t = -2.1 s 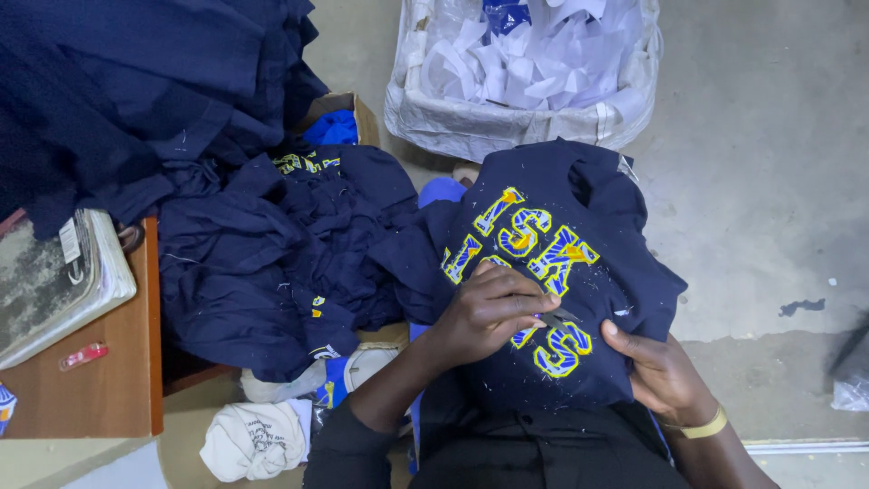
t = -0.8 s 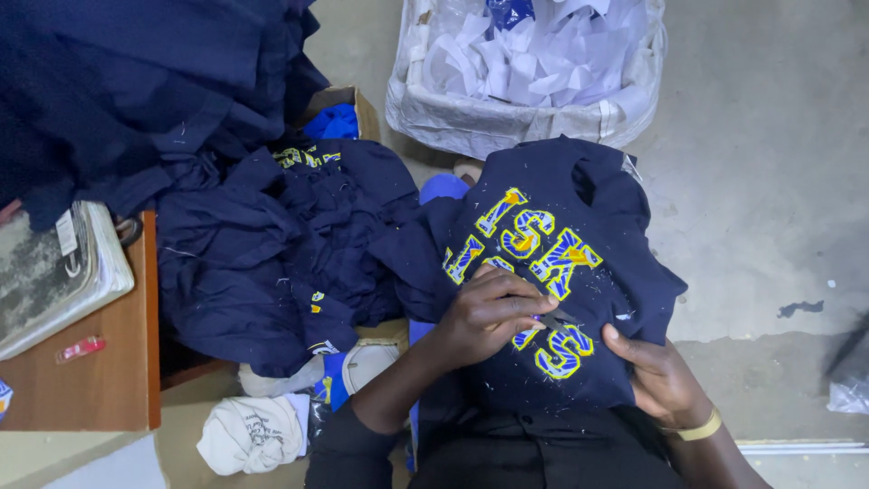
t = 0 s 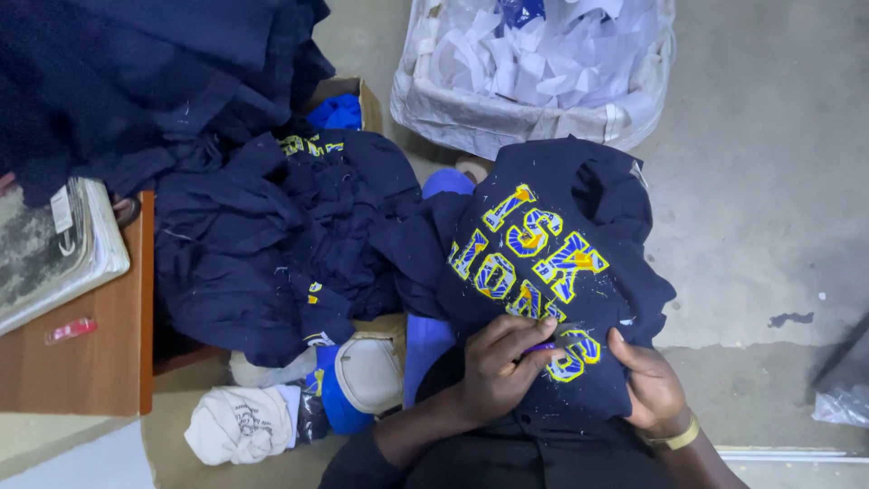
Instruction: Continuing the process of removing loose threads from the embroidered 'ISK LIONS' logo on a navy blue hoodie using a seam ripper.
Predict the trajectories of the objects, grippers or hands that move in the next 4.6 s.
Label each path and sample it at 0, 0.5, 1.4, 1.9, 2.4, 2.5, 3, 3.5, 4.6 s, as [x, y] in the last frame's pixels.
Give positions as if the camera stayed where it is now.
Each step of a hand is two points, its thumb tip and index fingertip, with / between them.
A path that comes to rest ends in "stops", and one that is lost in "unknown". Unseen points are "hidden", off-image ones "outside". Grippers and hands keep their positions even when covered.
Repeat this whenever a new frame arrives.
navy hoodie with ISK LIONS logo: [554, 276] [554, 274] [555, 276] [558, 276] [556, 267] [552, 264] [551, 254] [556, 263] [551, 267]
purple-handled thread snips: [549, 345] [558, 332] [560, 337] [565, 335] [573, 373] [571, 363] [561, 348] [553, 334] [563, 357]
left hand: [562, 350]/[552, 322] [554, 340]/[557, 323] [547, 337]/[565, 337] [553, 341]/[565, 330] [576, 380]/[570, 349] [575, 375]/[565, 347] [564, 361]/[555, 341] [538, 343]/[552, 330] [541, 345]/[563, 346]
right hand: [610, 330]/[567, 316] [612, 329]/[576, 313] [610, 333]/[571, 314] [616, 337]/[581, 312] [607, 355]/[597, 322] [604, 360]/[598, 327] [600, 330]/[609, 300] [619, 365]/[623, 323] [607, 366]/[604, 333]

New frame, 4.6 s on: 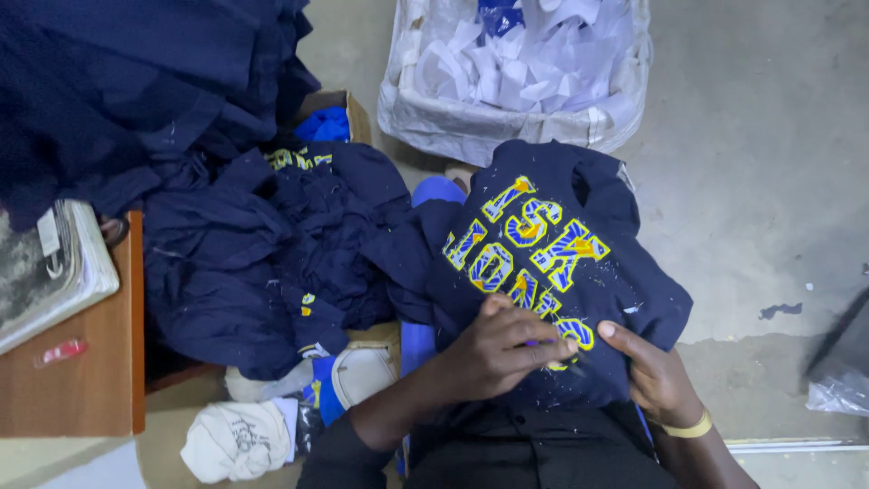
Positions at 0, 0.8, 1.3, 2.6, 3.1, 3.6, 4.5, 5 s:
purple-handled thread snips: [568, 356] [564, 332] [562, 330] [545, 316] [546, 354] [548, 348] [551, 343] [543, 342]
left hand: [546, 345]/[568, 345] [541, 327]/[567, 330] [546, 331]/[564, 328] [545, 327]/[541, 304] [555, 363]/[540, 340] [555, 358]/[544, 336] [556, 356]/[549, 337] [547, 354]/[541, 335]
right hand: [610, 366]/[606, 333] [603, 329]/[596, 289] [605, 330]/[600, 289] [614, 340]/[585, 314] [621, 333]/[586, 309] [624, 335]/[601, 316] [626, 359]/[628, 350] [627, 367]/[629, 357]

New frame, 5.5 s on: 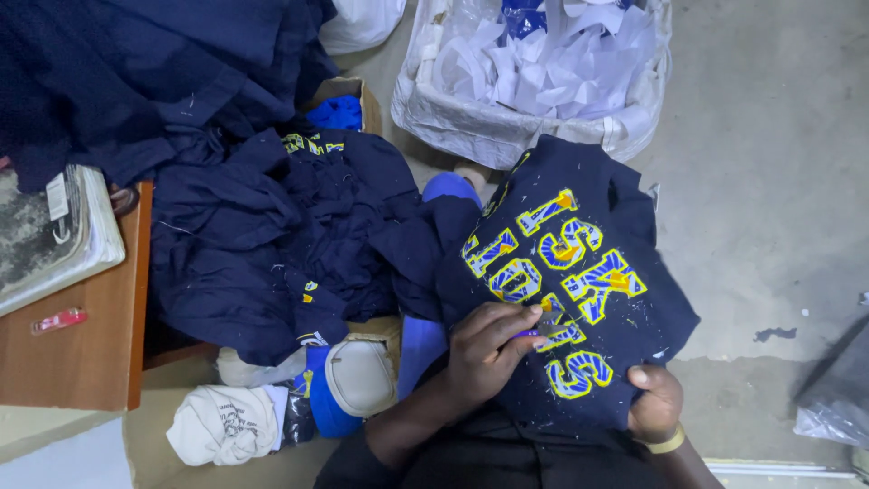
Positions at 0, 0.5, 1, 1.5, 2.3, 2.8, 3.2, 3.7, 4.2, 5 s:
navy hoodie with ISK LIONS logo: [568, 285] [569, 288] [570, 290] [565, 289] [566, 290] [567, 291] [568, 289] [563, 286] [556, 271] [559, 294]
purple-handled thread snips: [539, 330] [550, 324] [543, 319] [550, 321] [555, 322] [560, 320] [556, 322] [579, 339] [540, 342] [546, 314]
left hand: [546, 337]/[538, 314] [544, 334]/[546, 316] [534, 327]/[542, 309] [539, 320]/[551, 318] [544, 314]/[554, 310] [546, 313]/[557, 317] [546, 323]/[555, 321] [565, 350]/[579, 333] [555, 359]/[564, 337] [546, 321]/[550, 291]
right hand: [633, 373]/[615, 324] [635, 371]/[596, 317] [630, 383]/[615, 334] [627, 376]/[590, 328] [623, 381]/[602, 328] [627, 379]/[602, 323] [627, 375]/[607, 320] [635, 376]/[622, 338] [611, 307]/[658, 258] [588, 351]/[560, 310]

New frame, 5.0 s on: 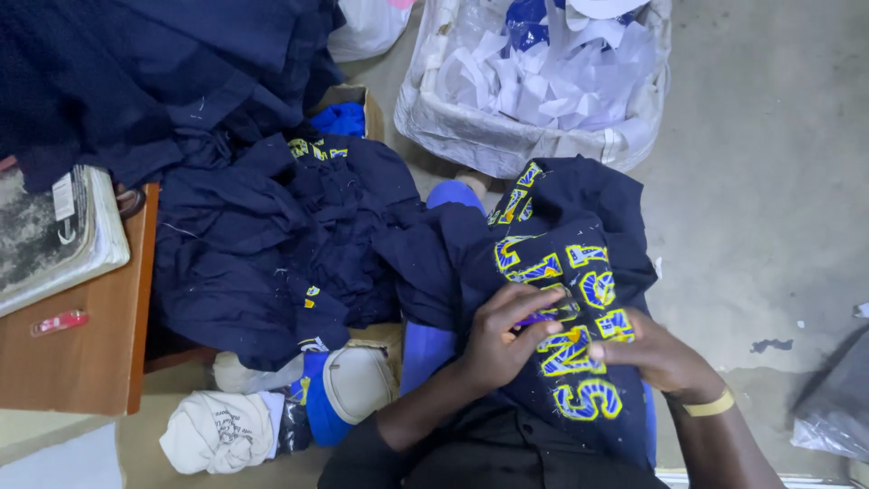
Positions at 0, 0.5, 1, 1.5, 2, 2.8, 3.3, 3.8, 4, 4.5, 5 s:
navy hoodie with ISK LIONS logo: [563, 296] [572, 297] [578, 301] [561, 303] [559, 298] [558, 300] [575, 297] [574, 300] stops
purple-handled thread snips: [551, 315] [545, 336] [551, 325] [538, 327] [538, 320] [539, 324] [531, 329] [540, 342] [542, 341] [542, 345] [556, 323]
left hand: [552, 321]/[556, 291] [549, 343]/[546, 316] [535, 321]/[556, 316] [527, 317]/[552, 327] [526, 312]/[549, 318] [532, 318]/[550, 321] [526, 334]/[539, 310] [536, 347]/[539, 326] [534, 345]/[542, 331] [544, 351]/[544, 323] [552, 334]/[556, 317]
right hand: [593, 352]/[564, 312] [619, 349]/[576, 297] [628, 354]/[584, 309] [617, 357]/[582, 319] [616, 354]/[577, 315] [616, 351]/[578, 316] [628, 351]/[598, 311] [630, 353]/[600, 312] [629, 360]/[606, 315] [623, 383]/[609, 324] [615, 394]/[581, 325]

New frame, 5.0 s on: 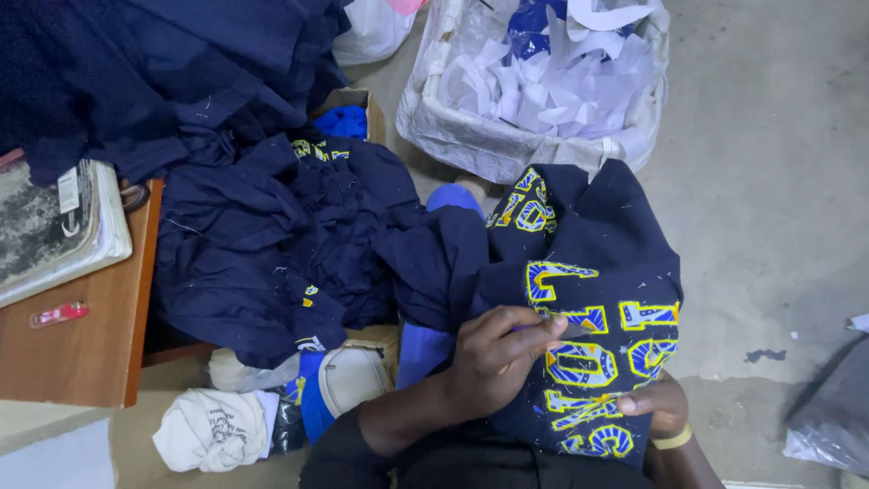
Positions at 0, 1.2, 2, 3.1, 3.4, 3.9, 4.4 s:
navy hoodie with ISK LIONS logo: [581, 312] [566, 291] hidden hidden hidden hidden hidden
purple-handled thread snips: [559, 329] [600, 395] [479, 291] [517, 318] [521, 316] [514, 313] [525, 305]
left hand: [555, 341]/[560, 323] [592, 402]/[607, 384] [511, 301]/[507, 267] [517, 328]/[512, 292] [517, 326]/[514, 298] [507, 323]/[515, 292] [517, 314]/[529, 284]
right hand: [617, 402]/[583, 332] [625, 279]/[670, 286] unknown

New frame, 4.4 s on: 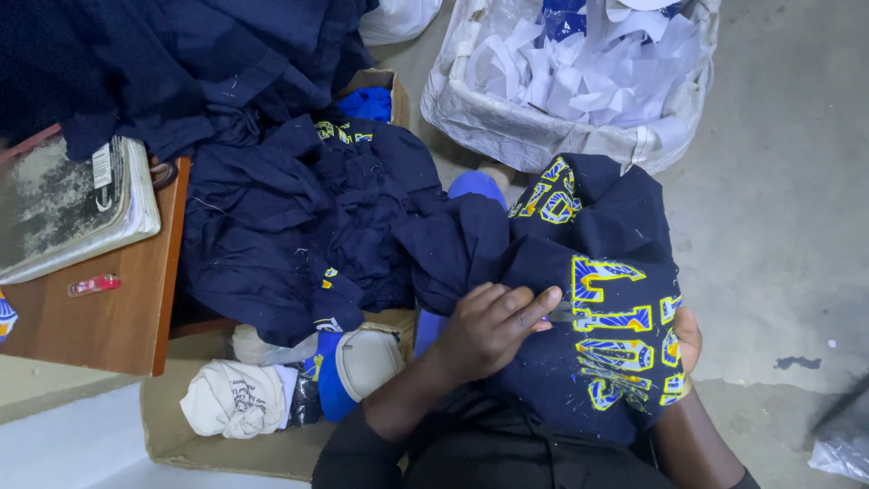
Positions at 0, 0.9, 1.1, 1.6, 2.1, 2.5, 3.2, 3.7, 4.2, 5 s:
purple-handled thread snips: [554, 314] [551, 293] [551, 288] [539, 290] [544, 296] [546, 310] [552, 309] [558, 317] [566, 327] [572, 323]
left hand: [545, 322]/[560, 293] [542, 303]/[559, 275] [542, 294]/[560, 271] [534, 303]/[548, 277] [538, 307]/[553, 281] [537, 318]/[552, 292] [544, 316]/[556, 290] [546, 321]/[563, 298] [562, 331]/[574, 306] [566, 329]/[578, 303]

